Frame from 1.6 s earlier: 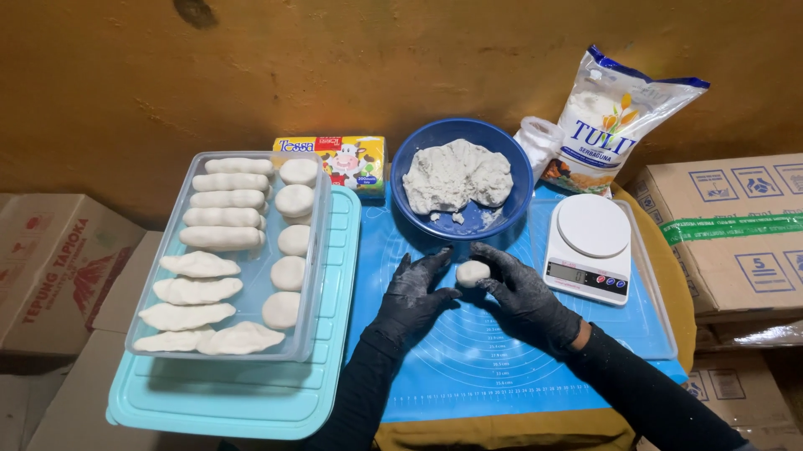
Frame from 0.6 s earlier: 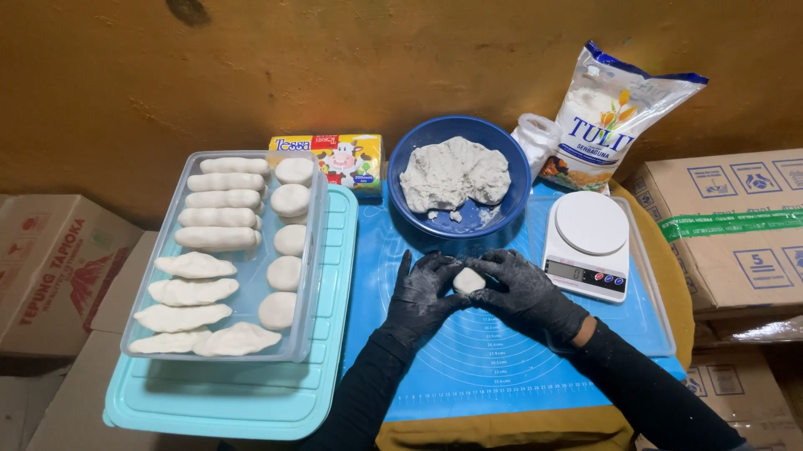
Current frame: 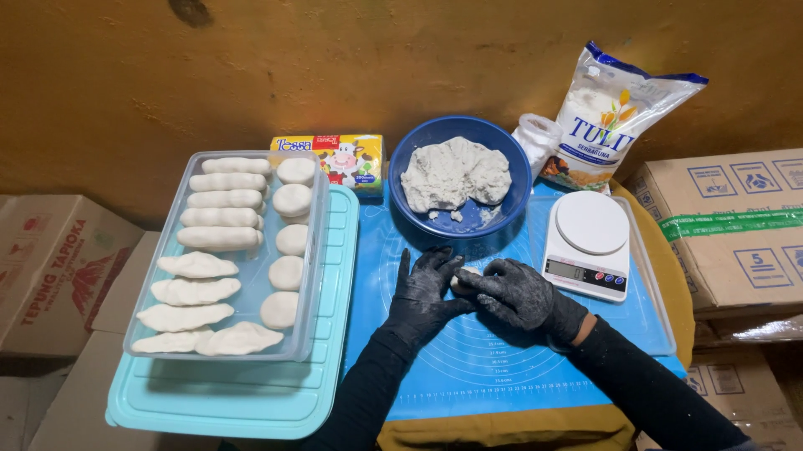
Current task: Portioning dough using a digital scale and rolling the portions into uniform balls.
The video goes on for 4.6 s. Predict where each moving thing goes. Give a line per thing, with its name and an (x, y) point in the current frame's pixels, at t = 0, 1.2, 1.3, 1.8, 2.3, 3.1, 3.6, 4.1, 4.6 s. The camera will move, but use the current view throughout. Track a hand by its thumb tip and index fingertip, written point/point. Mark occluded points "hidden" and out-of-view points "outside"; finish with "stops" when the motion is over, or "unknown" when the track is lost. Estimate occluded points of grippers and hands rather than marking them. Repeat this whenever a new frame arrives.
left hand: (482, 308)/(464, 259) (478, 299)/(463, 264) (479, 297)/(468, 267) (472, 292)/(460, 261) (466, 282)/(452, 262) (454, 276)/(456, 288) (453, 269)/(457, 276) (471, 270)/(467, 263) (481, 290)/(465, 247)
right hand: (483, 296)/(462, 271) (469, 303)/(468, 242) (466, 296)/(465, 245) (474, 288)/(471, 247) (484, 280)/(480, 242) (501, 275)/(495, 250) (500, 274)/(494, 252) (494, 271)/(482, 246) (499, 268)/(487, 244)

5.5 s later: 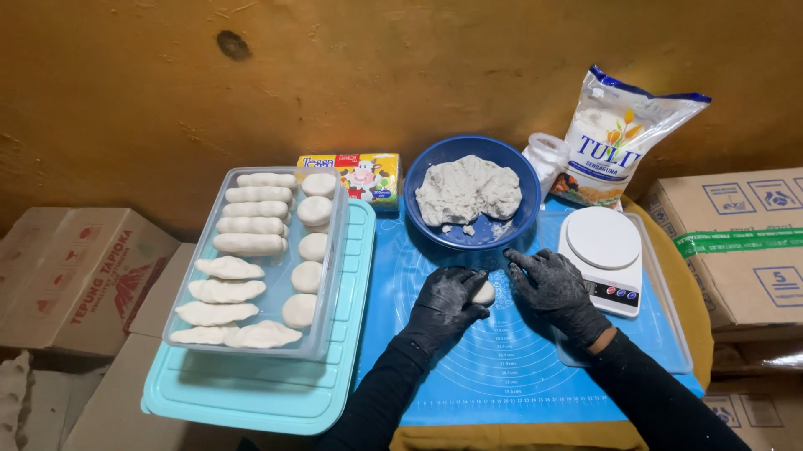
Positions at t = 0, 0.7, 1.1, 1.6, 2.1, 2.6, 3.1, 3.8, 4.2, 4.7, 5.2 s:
round white dough disc: (482, 293) (473, 304) (313, 232) (299, 234) (309, 235) stops
left hand: (495, 313)/(489, 274) (473, 310)/(474, 285) (336, 255)/(315, 206) (311, 249)/(303, 212) (319, 253)/(315, 214) (313, 252)/(307, 199) (315, 279)/(318, 238) (375, 267)/(380, 224) (501, 260)/(496, 222) (447, 228)/(409, 206) (445, 224)/(398, 202)
right hand: (514, 270)/(507, 254) (510, 276)/(504, 257) (503, 280)/(494, 263) (501, 280)/(494, 268) (501, 280)/(494, 266) (502, 280)/(494, 267) (501, 282)/(494, 271) (502, 286)/(492, 273) (504, 284)/(493, 269) (502, 285)/(494, 270) (508, 224)/(500, 200)

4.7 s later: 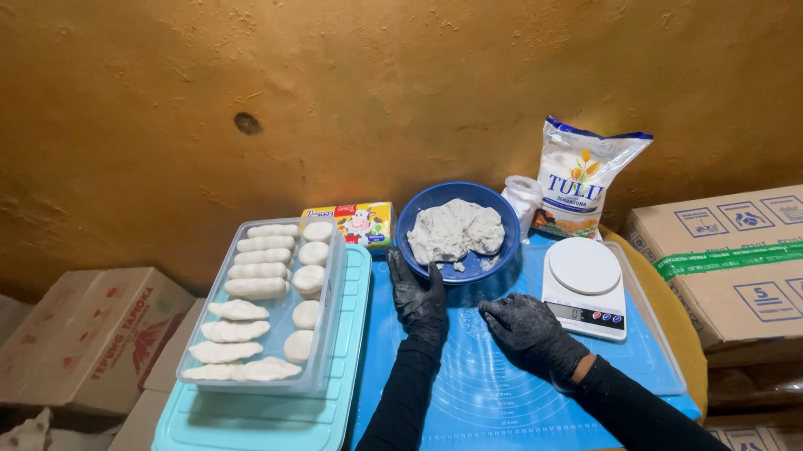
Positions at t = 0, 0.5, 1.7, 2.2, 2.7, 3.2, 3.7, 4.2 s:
small rough dough chunk: hidden hidden hidden hidden (482, 206) (486, 194) (475, 314) (478, 312)
left hand: (432, 265)/(396, 247) (431, 261)/(388, 244) (463, 272)/(399, 238) (460, 271)/(398, 237) (459, 272)/(397, 239) (459, 269)/(397, 238) (416, 256)/(413, 243) (466, 304)/(466, 296)
right hand: (487, 316)/(479, 302) (486, 258)/(477, 237) (478, 259)/(474, 221) (471, 237)/(475, 225) (469, 214)/(483, 196) (480, 191)/(489, 185) (470, 317)/(473, 298) (480, 324)/(485, 311)

